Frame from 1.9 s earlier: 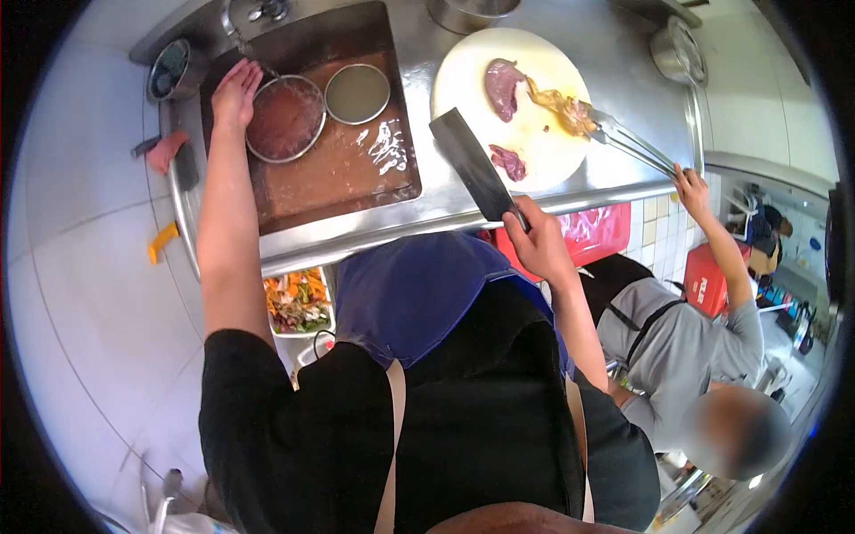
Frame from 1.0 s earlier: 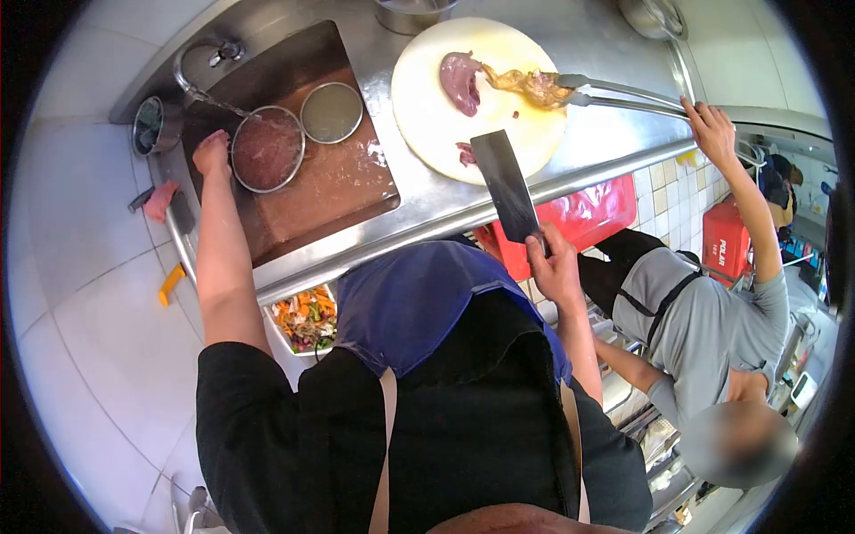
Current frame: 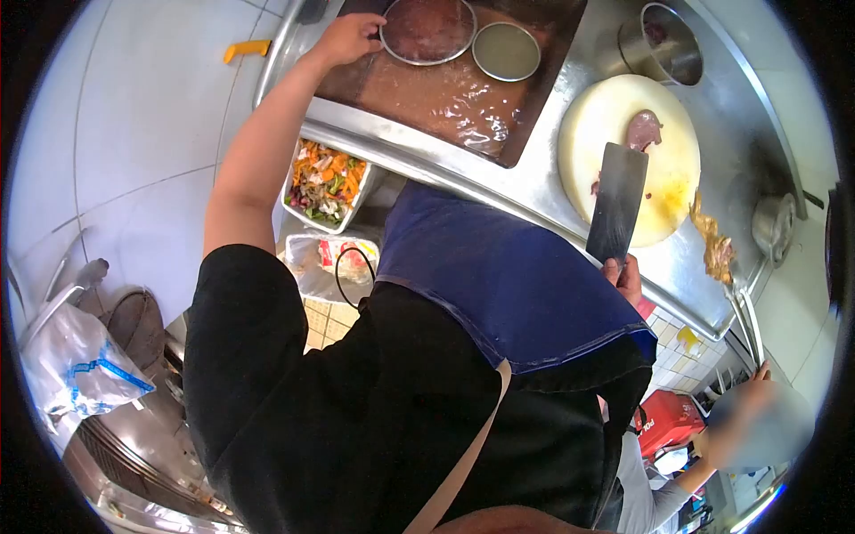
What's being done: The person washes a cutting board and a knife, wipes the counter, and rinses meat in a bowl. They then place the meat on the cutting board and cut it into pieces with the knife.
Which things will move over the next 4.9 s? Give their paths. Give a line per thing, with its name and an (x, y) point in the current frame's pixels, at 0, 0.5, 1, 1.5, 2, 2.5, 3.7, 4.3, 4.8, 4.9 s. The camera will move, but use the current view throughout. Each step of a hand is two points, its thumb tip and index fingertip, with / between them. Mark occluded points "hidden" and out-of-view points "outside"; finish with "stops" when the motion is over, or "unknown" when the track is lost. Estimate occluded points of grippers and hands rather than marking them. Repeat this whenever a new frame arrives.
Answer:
steel cleaver with wooden handle: (616, 207) (621, 222) (634, 291) (635, 264) (642, 273) (640, 268) (632, 235) (638, 274) (649, 274) (646, 270)
large piece of dark red meat: (644, 131) (644, 131) (644, 131) (636, 122) (654, 102) stops
small piece of dark red meat: (596, 187) (596, 187) (596, 187) (596, 187) (597, 200) (619, 205) (599, 184) (630, 191) (611, 210) (610, 209)
left hand: (381, 42)/(386, 18) (516, 39)/(517, 26) (645, 143)/(639, 134) (647, 130)/(652, 93) (624, 198)/(637, 189) (637, 225)/(638, 215) (600, 186)/(603, 180) (650, 209)/(643, 206) (637, 225)/(630, 219) (636, 224)/(629, 217)
right hand: (611, 255)/(609, 251) (608, 273)/(610, 267) (611, 315)/(612, 311) (618, 301)/(617, 296) (626, 303)/(622, 301) (623, 295)/(620, 291) (617, 260)/(613, 255) (621, 293)/(618, 288) (630, 293)/(625, 289) (628, 288)/(622, 284)

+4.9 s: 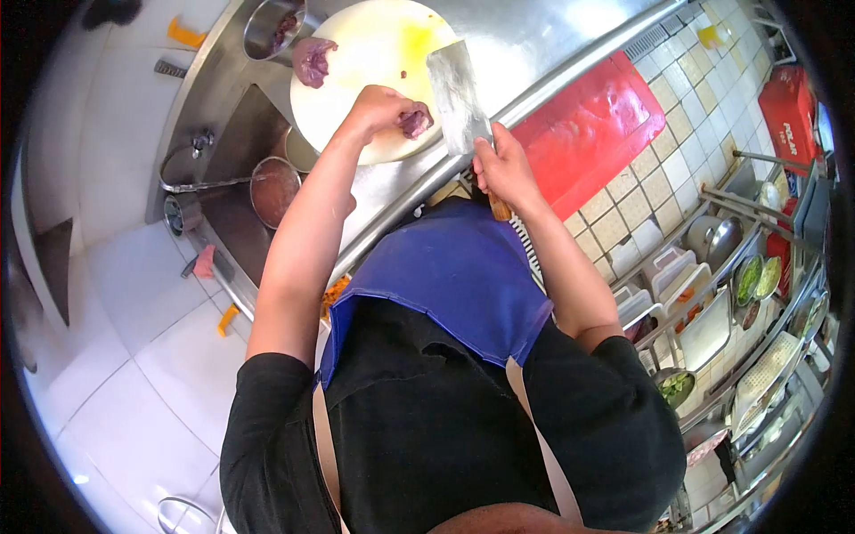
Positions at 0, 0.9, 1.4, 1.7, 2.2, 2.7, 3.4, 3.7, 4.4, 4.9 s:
steel cleaver with wooden handle: (462, 104) (439, 115) (440, 123) (430, 103) (436, 129) (417, 104) (409, 111) (399, 99) (412, 84) (419, 127)
small piece of dark red meat: (415, 120) (412, 124) (411, 128) (412, 130) (412, 133) (403, 130) (400, 131) (399, 132) (404, 129) (385, 141)
left hand: (417, 103)/(410, 110) (410, 105)/(411, 111) (412, 124)/(411, 119) (410, 124)/(412, 122) (408, 125)/(411, 126) (401, 127)/(405, 125) (399, 132)/(396, 123) (400, 132)/(396, 122) (373, 139)/(374, 132) (343, 136)/(341, 139)
right hand: (476, 136)/(475, 139) (464, 142)/(468, 140) (463, 151)/(467, 150) (448, 132)/(458, 133) (459, 160)/(468, 161) (439, 132)/(451, 129) (433, 139)/(444, 137) (422, 126)/(434, 124) (435, 112)/(447, 107) (456, 147)/(463, 138)

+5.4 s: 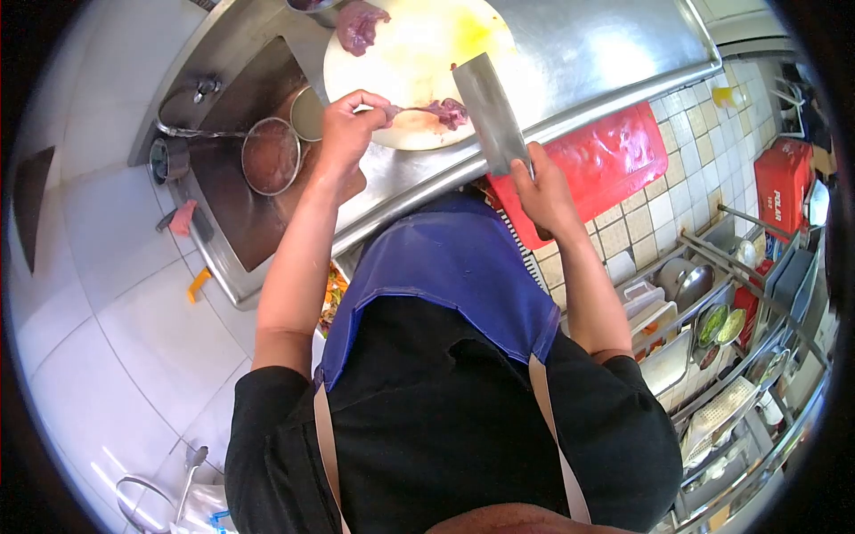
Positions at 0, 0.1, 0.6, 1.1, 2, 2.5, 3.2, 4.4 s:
steel cleaver with wooden handle: (493, 120) (491, 120) (442, 145) (465, 154) (523, 119) (541, 101) (481, 117) (490, 107)
small piece of dark red meat: (448, 113) (447, 115) (446, 116) (446, 116) (439, 115) (458, 89) (439, 109) (447, 94)
left hand: (387, 105)/(385, 105) (385, 123)/(385, 122) (362, 126)/(365, 127) (406, 122)/(402, 120) (443, 85)/(439, 83) (449, 73)/(449, 54) (417, 81)/(412, 74) (444, 107)/(439, 103)
right hand: (518, 159)/(522, 156) (518, 163)/(521, 158) (489, 174)/(492, 170) (509, 186)/(511, 180) (539, 159)/(536, 154) (551, 143)/(552, 141) (534, 153)/(533, 147) (529, 141)/(534, 138)

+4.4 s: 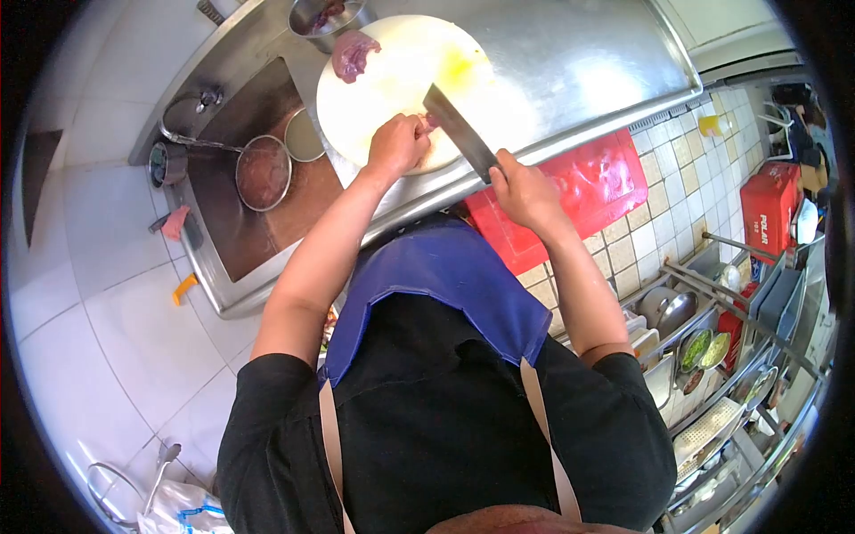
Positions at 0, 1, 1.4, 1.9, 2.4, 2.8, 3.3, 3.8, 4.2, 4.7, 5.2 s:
steel cleaver with wooden handle: (462, 135) (436, 162) (370, 93) (333, 5) (277, 97) (278, 124) (268, 134) (201, 157) (190, 149) (278, 119) (469, 139)
small piece of dark red meat: (429, 123) (420, 128) (382, 84) (336, 13) stops
dark gray sharpening stone: (194, 231) (194, 231) (194, 231) (194, 231) (194, 231) (194, 231) (194, 231) (190, 226) (193, 228) (215, 146) (246, 131)
left hand: (423, 134)/(419, 131) (411, 138)/(415, 113) (359, 63)/(362, 52) (301, 1)/outside (256, 76)/(277, 59) (254, 101)/(279, 80) (210, 123)/(212, 120) (190, 223)/(183, 228) (198, 226)/(187, 235) (214, 154)/(211, 155) (242, 132)/(251, 127)
right hand: (497, 166)/(503, 164) (449, 192)/(447, 190) (383, 123)/(385, 131) (354, 37)/(359, 30) (324, 133)/(296, 110) (326, 161)/(297, 139) (291, 157)/(289, 139) (208, 144)/(216, 147) (199, 141)/(206, 140) (310, 141)/(296, 121) (474, 188)/(482, 181)

